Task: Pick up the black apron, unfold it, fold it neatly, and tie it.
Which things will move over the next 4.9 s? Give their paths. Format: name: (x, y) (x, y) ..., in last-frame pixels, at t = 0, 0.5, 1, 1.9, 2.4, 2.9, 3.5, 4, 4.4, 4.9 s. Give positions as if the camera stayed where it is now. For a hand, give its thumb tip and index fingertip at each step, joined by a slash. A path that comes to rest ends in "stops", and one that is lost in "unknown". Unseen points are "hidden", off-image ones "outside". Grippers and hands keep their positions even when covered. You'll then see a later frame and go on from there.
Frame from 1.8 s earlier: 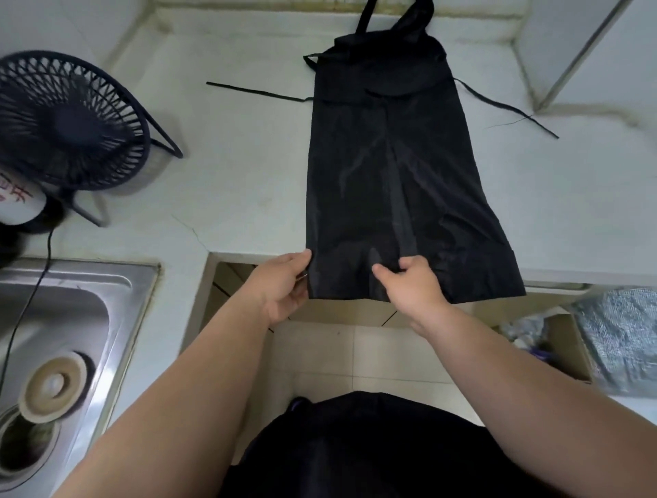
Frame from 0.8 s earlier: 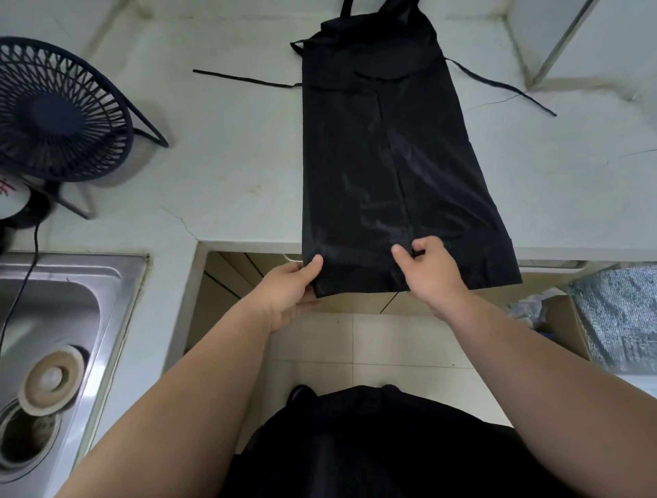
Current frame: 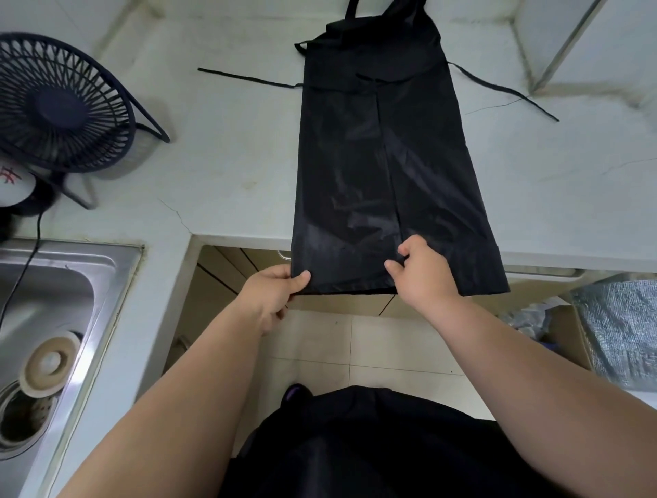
black apron: (384, 154) (387, 149) (381, 148) (378, 145) (384, 143) (389, 141) (385, 148) (386, 154) (380, 158) (379, 166)
left hand: (311, 274)/(310, 276) (372, 246)/(374, 215) (364, 243)/(368, 221) (389, 205)/(404, 200) (464, 216)/(469, 221) (419, 203)/(424, 184) (293, 226)/(271, 223) (301, 235)/(299, 250) (281, 227)/(283, 249) (278, 242)/(289, 251)
right hand: (386, 256)/(400, 247) (410, 261)/(432, 238) (379, 251)/(383, 259) (464, 269)/(458, 277) (464, 260)/(467, 283) (470, 243)/(477, 232) (470, 234)/(490, 222) (461, 251)/(493, 246) (465, 248)/(480, 246) (478, 268)/(474, 252)

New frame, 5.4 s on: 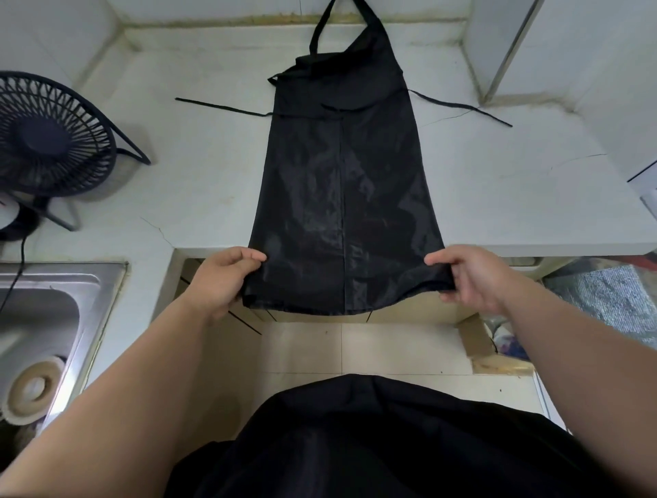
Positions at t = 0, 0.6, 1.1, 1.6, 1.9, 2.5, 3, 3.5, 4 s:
black apron: (343, 177) (342, 159) (340, 158) (341, 157) (341, 158) (338, 157) (341, 154) (339, 140) (346, 143)
left hand: (255, 262)/(268, 261) (253, 235)/(260, 253) (248, 243)/(256, 256) (268, 226)/(249, 216) (269, 224)/(259, 218) (264, 225)/(243, 220) (261, 216)/(253, 213) (235, 227)/(260, 222) (261, 203)/(255, 227)
right hand: (432, 259)/(419, 259) (432, 237)/(427, 253) (426, 232)/(431, 255) (426, 231)/(438, 243) (427, 229)/(432, 240) (426, 233)/(441, 247) (433, 231)/(425, 232) (428, 215)/(429, 232) (431, 205)/(443, 224)

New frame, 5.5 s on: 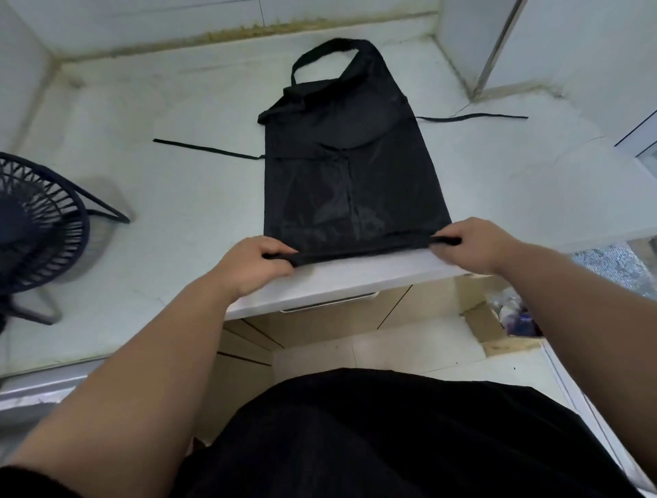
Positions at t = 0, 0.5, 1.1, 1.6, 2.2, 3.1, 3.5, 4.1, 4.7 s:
black apron: (347, 167) (351, 157) (354, 156) (354, 144) (346, 141) (344, 144) (343, 144) (336, 148) (336, 138)
left hand: (293, 267)/(302, 251) (271, 231)/(246, 221) (337, 257)/(316, 209) (286, 206)/(287, 204) (309, 194)/(310, 175) (323, 185)/(324, 152) (321, 177)/(310, 158) (307, 189)/(257, 175) (321, 220)/(317, 185)
right hand: (433, 243)/(431, 250) (444, 220)/(453, 208) (403, 214)/(404, 207) (433, 194)/(432, 196) (397, 185)/(391, 164) (378, 150)/(365, 123) (379, 147)/(375, 143) (428, 154)/(433, 141) (372, 188)/(373, 177)

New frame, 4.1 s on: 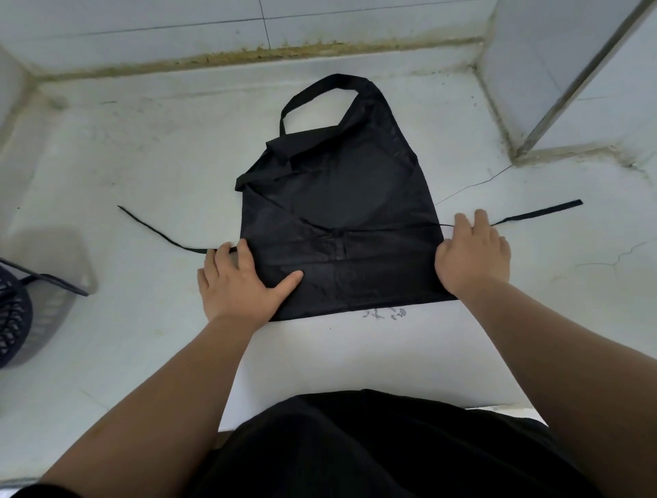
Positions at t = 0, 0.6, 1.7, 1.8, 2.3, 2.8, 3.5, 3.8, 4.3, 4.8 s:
black apron: (337, 221) (336, 215) (327, 194) (326, 193) (329, 208) (326, 205) (322, 192) (326, 199) (321, 192) (322, 205)
left hand: (296, 271)/(241, 242) (307, 316)/(310, 264) (333, 275)/(309, 217) (328, 271)/(308, 217) (296, 231)/(277, 245) (294, 232)/(282, 198) (284, 133)/(255, 93) (264, 146)/(250, 116) (294, 227)/(289, 207) (320, 281)/(301, 235)
right hand: (449, 239)/(457, 219) (372, 288)/(378, 261) (345, 248)/(360, 212) (343, 243)/(361, 215) (379, 225)/(392, 228) (343, 227)/(355, 210) (333, 110)/(352, 127) (339, 130)/(350, 127) (336, 223)/(344, 188) (364, 266)/(364, 236)

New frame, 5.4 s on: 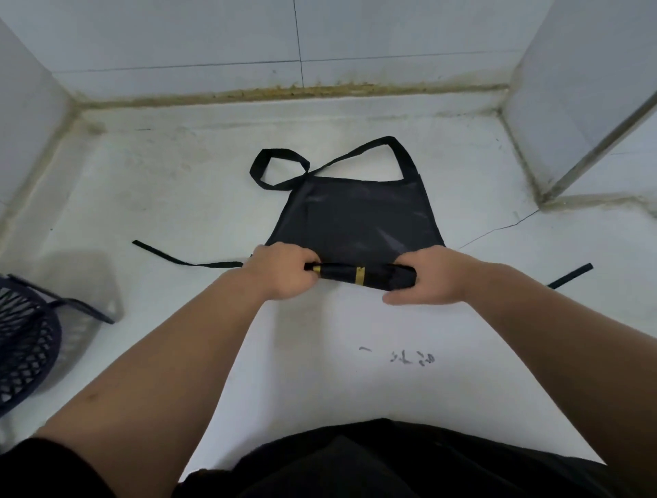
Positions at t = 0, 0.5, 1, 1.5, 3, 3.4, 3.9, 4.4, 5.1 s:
black apron: (354, 236) (356, 227) (355, 229) (360, 235) (353, 269) (350, 278) (371, 278) (376, 277) (347, 276)
left hand: (311, 270)/(318, 273) (309, 234)/(306, 213) (351, 281)/(345, 222) (336, 221)/(318, 220) (319, 279)/(308, 246) (273, 276)/(226, 278) (311, 299)/(321, 273) (338, 272)/(331, 277) (343, 278)/(339, 257)
right hand: (384, 294)/(401, 286) (398, 241)/(413, 215) (365, 257)/(378, 227) (396, 227)/(406, 230) (384, 277)/(398, 245) (380, 289)/(394, 253) (378, 289)/(393, 252) (429, 262)/(481, 270) (353, 280)/(355, 276)

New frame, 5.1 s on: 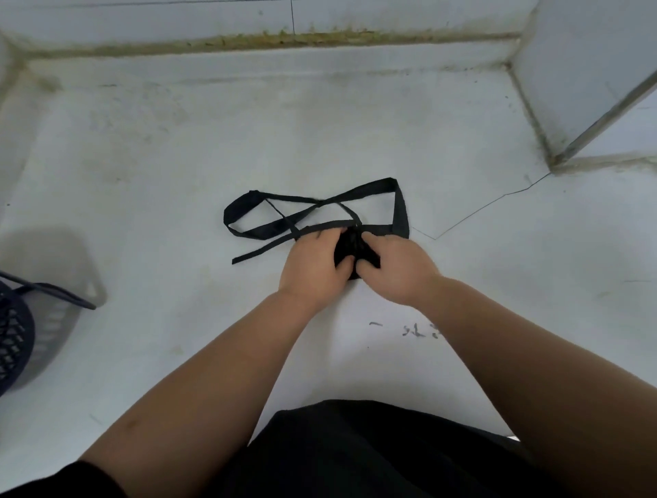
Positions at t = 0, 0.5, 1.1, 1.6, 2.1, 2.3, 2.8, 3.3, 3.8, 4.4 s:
left hand: (349, 251)/(343, 230) (353, 229)/(353, 228) (342, 215)/(340, 223) (357, 227)/(363, 243) (354, 215)/(358, 233) (356, 217)/(360, 234) (349, 221)/(353, 229) (350, 216)/(362, 222) (351, 221)/(359, 221) (327, 228)/(332, 237)
right hand: (360, 253)/(362, 249) (357, 234)/(351, 235) (352, 219)/(356, 236) (348, 213)/(366, 244) (359, 223)/(358, 244) (346, 208)/(361, 241) (367, 223)/(364, 238) (344, 230)/(372, 249) (353, 223)/(354, 239) (379, 208)/(376, 221)

